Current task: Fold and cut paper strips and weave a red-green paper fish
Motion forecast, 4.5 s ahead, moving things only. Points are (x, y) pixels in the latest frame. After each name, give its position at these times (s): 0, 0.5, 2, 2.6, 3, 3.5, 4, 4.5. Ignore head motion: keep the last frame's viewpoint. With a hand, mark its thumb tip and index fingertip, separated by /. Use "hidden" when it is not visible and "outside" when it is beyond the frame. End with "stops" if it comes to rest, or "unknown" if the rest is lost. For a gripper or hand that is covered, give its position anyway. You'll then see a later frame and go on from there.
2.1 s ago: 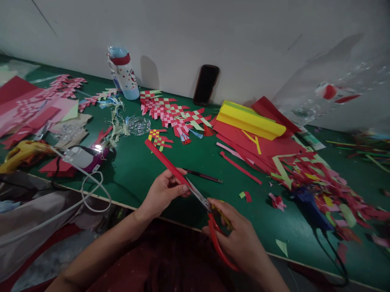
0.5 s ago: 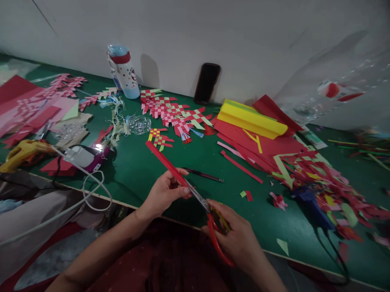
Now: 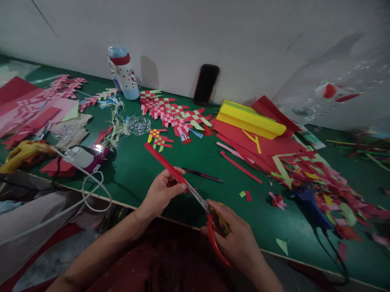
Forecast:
red paper strip: (166, 165) (167, 166) (174, 172) (175, 173) (177, 175) (179, 177) (180, 179) (180, 181)
left hand: (189, 184)/(184, 174) (190, 186)/(184, 173) (194, 194)/(188, 177) (187, 184)/(186, 186) (188, 185)/(186, 188) (190, 188)/(189, 189) (191, 191)/(190, 190) (186, 184)/(183, 186)

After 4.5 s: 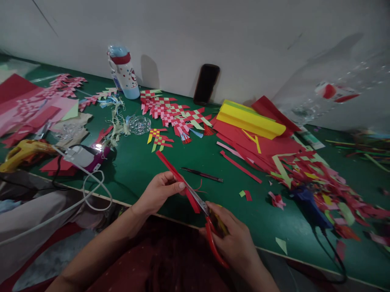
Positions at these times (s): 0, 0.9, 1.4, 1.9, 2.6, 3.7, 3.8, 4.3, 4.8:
red paper strip: (180, 180) (182, 183) (184, 188) (184, 187) (187, 191) (191, 197) (190, 197) (190, 199) (191, 203)
left hand: (186, 184)/(184, 185) (189, 188)/(188, 188) (191, 192)/(189, 191) (185, 184)/(185, 185) (188, 189)/(187, 188) (185, 185)/(184, 184) (184, 182)/(182, 185) (186, 185)/(185, 187) (187, 187)/(187, 189)

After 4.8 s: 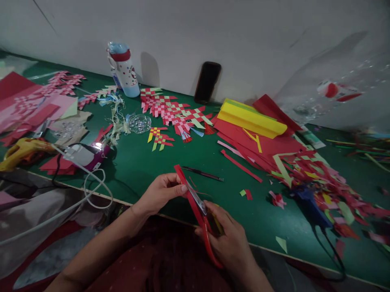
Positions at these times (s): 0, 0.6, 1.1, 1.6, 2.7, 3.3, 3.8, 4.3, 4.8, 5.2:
red paper strip: (193, 202) (193, 204) (194, 206) (194, 206) (194, 208) (194, 209) (195, 211) (178, 196) (169, 187) (169, 187)
scissors with red and yellow handles: (206, 214) (206, 214) (205, 214) (205, 215) (202, 214) (202, 214) (203, 215) (251, 207) (255, 204) (257, 208)
thin red paper sliver: hidden hidden hidden hidden hidden hidden hidden (212, 191) (212, 191) (220, 187)
left hand: (188, 187)/(188, 188) (190, 190)/(189, 191) (192, 193)/(190, 194) (185, 181)/(182, 184) (188, 184)/(185, 188) (189, 187)/(185, 191) (191, 190)/(186, 193) (167, 174)/(166, 177) (160, 172)/(158, 172) (157, 173)/(150, 159)
right hand: (200, 223)/(202, 202) (199, 222)/(203, 202) (198, 224)/(203, 202) (198, 223)/(203, 202) (196, 222)/(200, 202) (196, 222)/(199, 202) (195, 223)/(198, 204) (249, 217)/(255, 199) (243, 205)/(240, 193) (233, 190)/(228, 192)

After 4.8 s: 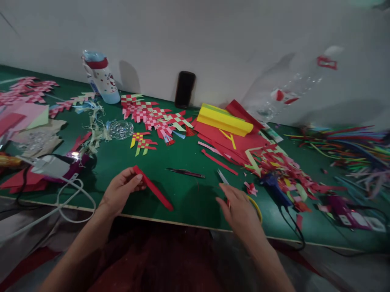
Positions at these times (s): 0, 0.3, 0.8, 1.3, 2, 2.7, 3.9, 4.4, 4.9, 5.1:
slim dark craft knife: (186, 173) (186, 173) (186, 173) (186, 173) (185, 170) (190, 190) (184, 206) (184, 207) (183, 202) (180, 200)
thin red paper sliver: (196, 188) (203, 183) (190, 173) hidden hidden hidden hidden hidden hidden hidden
left hand: (144, 174)/(142, 175) (141, 176)/(134, 163) (153, 205)/(159, 191) (160, 240)/(169, 200) (141, 196)/(148, 185) (143, 199)/(152, 192) (162, 214)/(165, 189) (162, 214)/(164, 188) (162, 214)/(166, 192) (162, 214)/(166, 193)
right hand: (222, 197)/(219, 186) (213, 184)/(210, 187) (201, 179)/(201, 183) (288, 170)/(292, 164) (190, 172)/(186, 164) (192, 194)/(188, 186) (194, 210)/(188, 203) (193, 212)/(187, 204) (190, 207)/(186, 198) (187, 205)/(183, 198)

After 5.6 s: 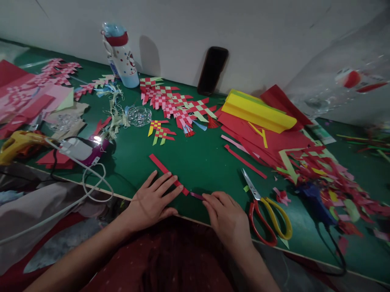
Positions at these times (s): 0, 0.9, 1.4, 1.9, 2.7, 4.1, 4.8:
slim dark craft knife: (200, 196) (200, 193) (197, 189) (194, 186) (190, 185) (186, 182) (185, 181)
left hand: (178, 210)/(183, 188) (177, 211)/(183, 186) (177, 212)/(182, 184) (177, 211)/(179, 182) (171, 202)/(170, 172) stops
right hand: (208, 201)/(203, 196) (206, 195)/(201, 191) (204, 192)/(199, 187) (200, 188)/(196, 184) (195, 186)/(192, 182) (192, 183)/(188, 179) (191, 184)/(187, 180)

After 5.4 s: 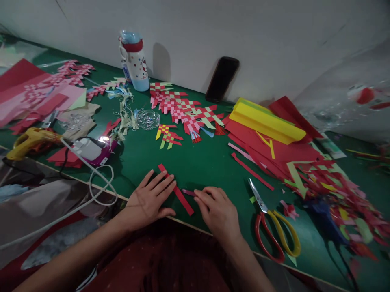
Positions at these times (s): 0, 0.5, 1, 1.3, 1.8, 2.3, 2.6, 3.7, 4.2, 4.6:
slim dark craft knife: (192, 193) (188, 190) (190, 185) (191, 186) (196, 196) (191, 193) (183, 189) (178, 185) stops
left hand: (175, 211)/(177, 184) (175, 212)/(177, 182) (174, 214)/(175, 180) (161, 185)/(166, 173) (166, 184)/(168, 179) (166, 183)/(169, 179) (166, 183)/(169, 175) (163, 199)/(167, 178) stops
right hand: (198, 196)/(193, 191) (194, 192)/(190, 188) (195, 188)/(192, 183) (197, 188)/(193, 184) (204, 200)/(199, 194) (196, 197)/(193, 191) (188, 192)/(185, 188) (183, 187)/(180, 183) stops

